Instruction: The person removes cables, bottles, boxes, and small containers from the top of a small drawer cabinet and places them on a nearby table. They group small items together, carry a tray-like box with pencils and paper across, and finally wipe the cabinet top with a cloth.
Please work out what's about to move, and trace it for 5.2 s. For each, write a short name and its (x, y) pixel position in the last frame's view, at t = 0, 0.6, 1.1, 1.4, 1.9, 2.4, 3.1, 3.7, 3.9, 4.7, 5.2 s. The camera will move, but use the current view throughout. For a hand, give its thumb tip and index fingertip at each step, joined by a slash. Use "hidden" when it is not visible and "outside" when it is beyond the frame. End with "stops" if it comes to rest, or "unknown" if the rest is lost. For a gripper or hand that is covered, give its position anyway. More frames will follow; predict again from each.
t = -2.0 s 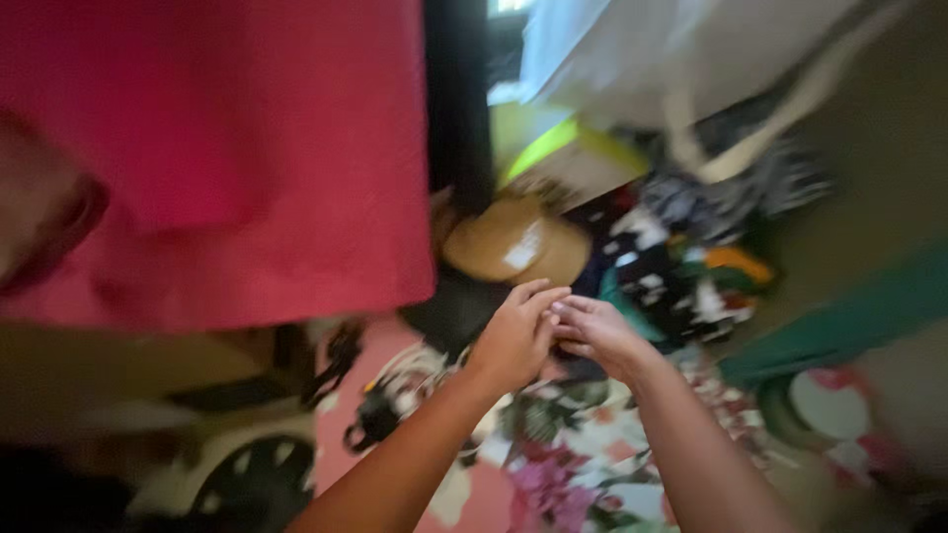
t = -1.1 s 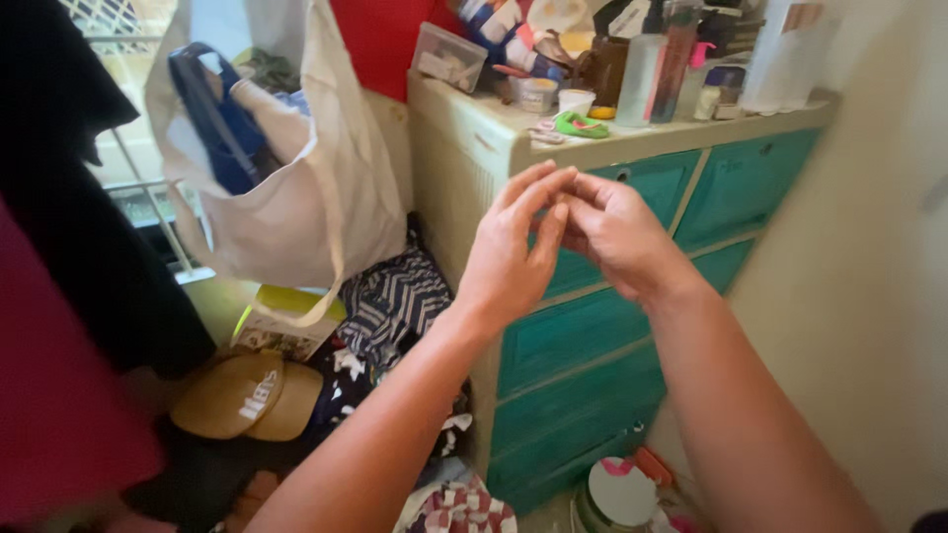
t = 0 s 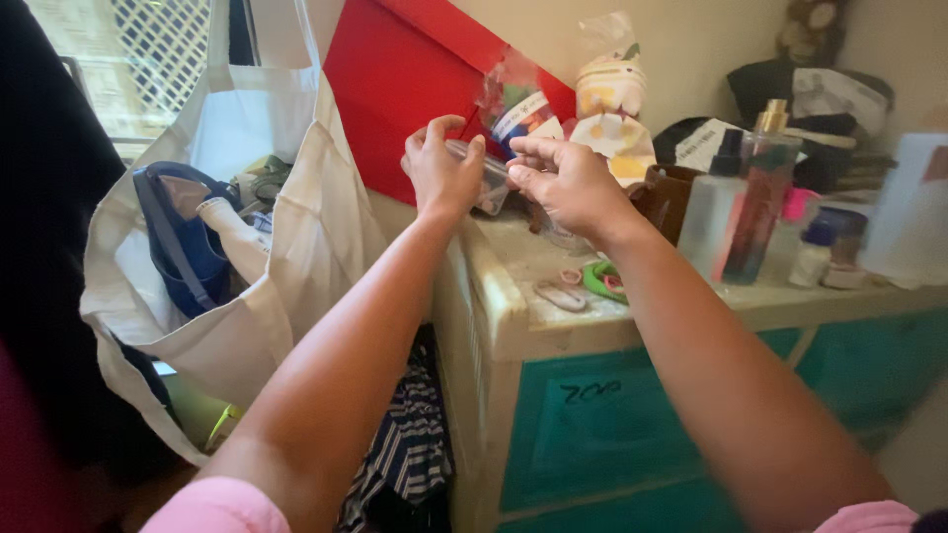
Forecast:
clear plastic box with blue label: (486, 178) (483, 180) (465, 164) (416, 171) (317, 273) (191, 470) outside outside outside outside outside
left hand: (481, 139)/(455, 120) (467, 138)/(430, 141) (435, 135)/(423, 123) (377, 158)/(354, 132) (256, 285)/(226, 235) (141, 512)/(115, 457) outside outside outside outside outside
right hand: (515, 172)/(512, 145) (503, 191)/(509, 151) (500, 196)/(498, 161) (466, 203)/(476, 132) (384, 333)/(371, 188) outside/(266, 373) outside outside outside outside outside

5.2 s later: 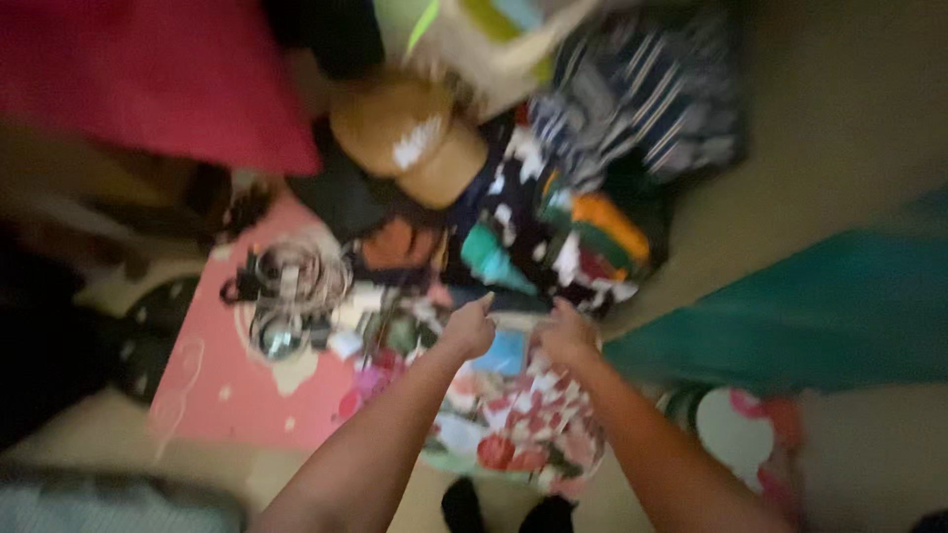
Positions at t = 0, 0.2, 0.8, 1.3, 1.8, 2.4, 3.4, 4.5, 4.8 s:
left hand: (495, 317)/(491, 288) (552, 230)/(555, 207) unknown
right hand: (533, 327)/(554, 291) (569, 257)/(569, 227) unknown

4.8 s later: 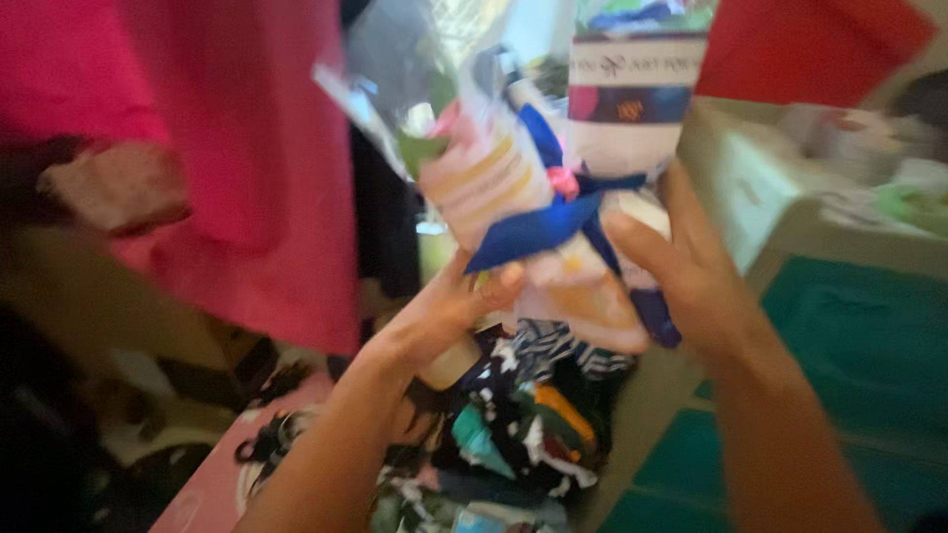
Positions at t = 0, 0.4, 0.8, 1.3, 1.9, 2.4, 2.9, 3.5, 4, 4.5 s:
wrapped blue rose bouquet: (630, 133) (404, 358) (397, 471) (426, 506) (378, 501) (431, 480) (442, 474) (434, 462) (421, 442) (421, 442)
wrapped pink rose bouquet: (496, 200) (303, 375) (300, 484) (352, 496) (336, 480) (394, 463) (416, 466) (401, 454) (380, 427) (380, 427)
left hand: (513, 280)/(502, 228) (330, 431)/(314, 386) outside/(296, 503) outside/(344, 510) outside/(331, 485) (386, 506)/(383, 477) (401, 486)/(401, 462) (389, 486)/(362, 440) (408, 440)/(417, 427) (583, 385)/(597, 381)
right hand: (622, 229)/(623, 161) (411, 431)/(412, 407) outside/(373, 514) outside outside/(376, 530) (417, 514)/(459, 497) (429, 502)/(490, 489) (419, 531)/(445, 530) (428, 502)/(441, 509) (582, 408)/(575, 384)

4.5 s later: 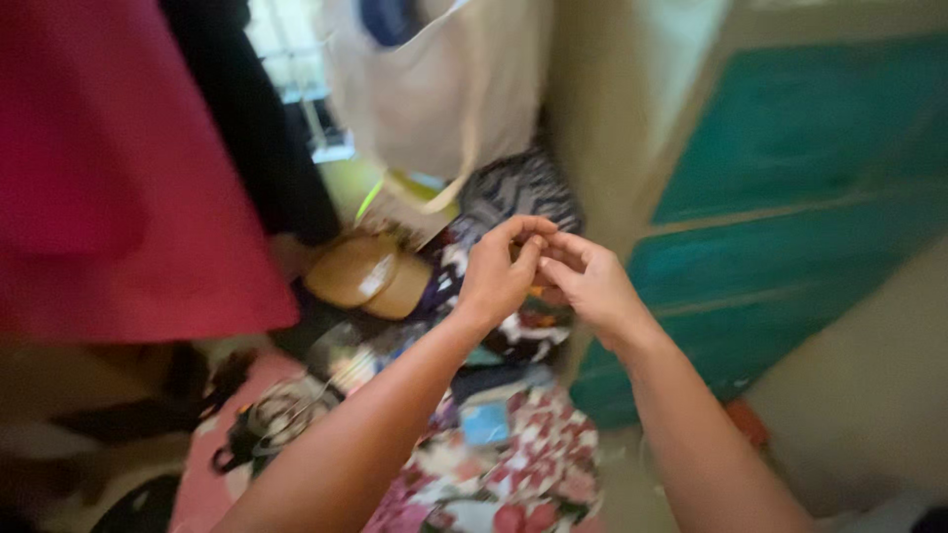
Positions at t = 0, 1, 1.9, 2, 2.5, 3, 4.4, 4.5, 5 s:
left hand: (537, 238)/(548, 230) outside outside outside outside outside outside outside outside
right hand: (542, 258)/(528, 241) outside outside outside outside (736, 9)/(755, 5) outside outside outside

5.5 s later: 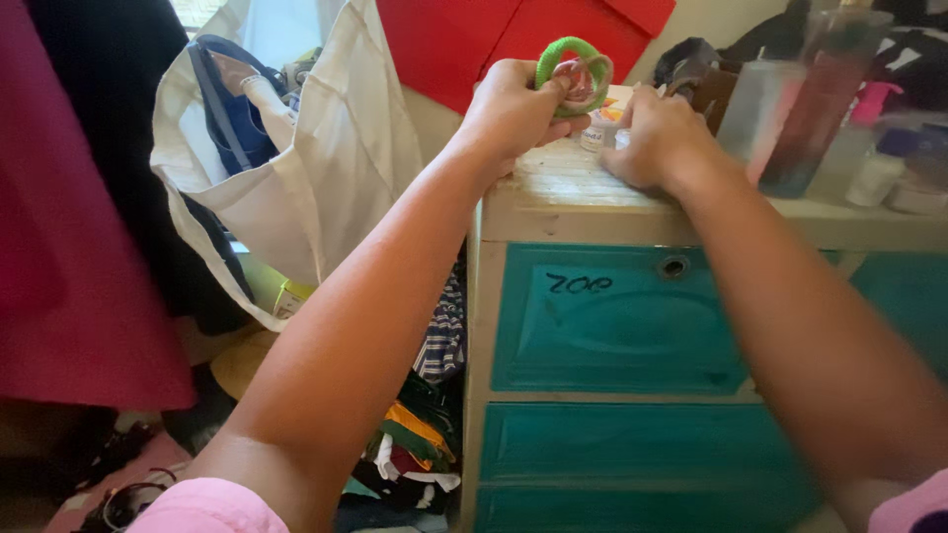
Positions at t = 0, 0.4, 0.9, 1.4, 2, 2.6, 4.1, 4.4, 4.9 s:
bunch of green and pink hair ties: (572, 76) (569, 73) (362, 167) (157, 391) outside outside outside outside hidden
small white jar: (621, 139) (602, 129) (442, 174) (177, 366) outside outside outside stops
left hand: (568, 78)/(575, 86) (566, 74)/(573, 82) (354, 171)/(376, 173) (153, 386)/(185, 381) outside outside outside outside (233, 495)/(235, 433)
right hand: (608, 159)/(633, 124) (581, 145)/(611, 111) (415, 194)/(433, 132) (165, 390)/(169, 340) outside outside/(50, 527) outside outside (282, 521)/(302, 486)

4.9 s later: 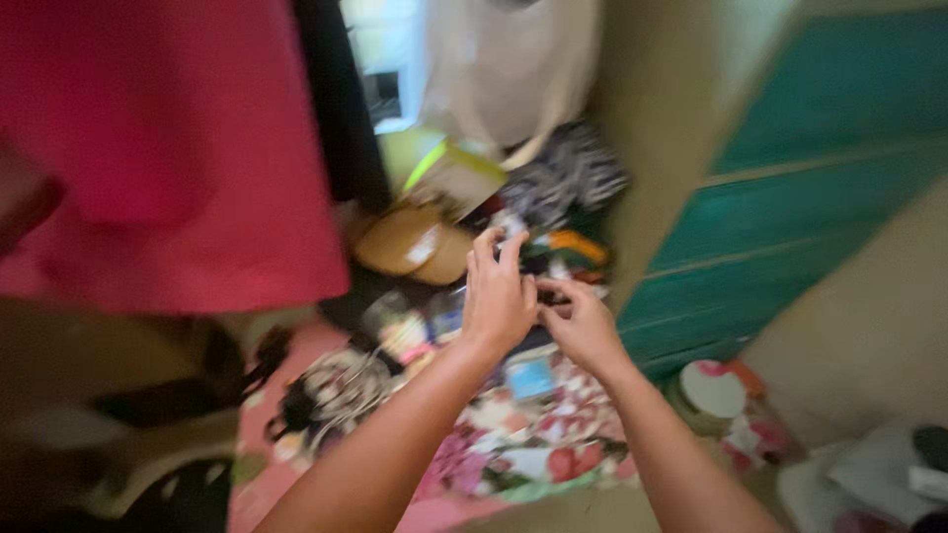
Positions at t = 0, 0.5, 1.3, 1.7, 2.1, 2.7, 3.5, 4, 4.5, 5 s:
frosted spray bottle with pink label: hidden hidden outside outside outside outside outside outside outside (680, 143)
tall perfume bottle with gold nozzle: hidden hidden outside outside outside outside outside outside outside (794, 78)
left hand: (525, 280)/(520, 235) (784, 122)/(811, 75) outside outside outside outside outside outside outside (655, 57)/(587, 24)
right hand: (540, 304)/(539, 283) (802, 154)/(796, 131) outside outside outside outside outside outside outside (631, 125)/(591, 84)

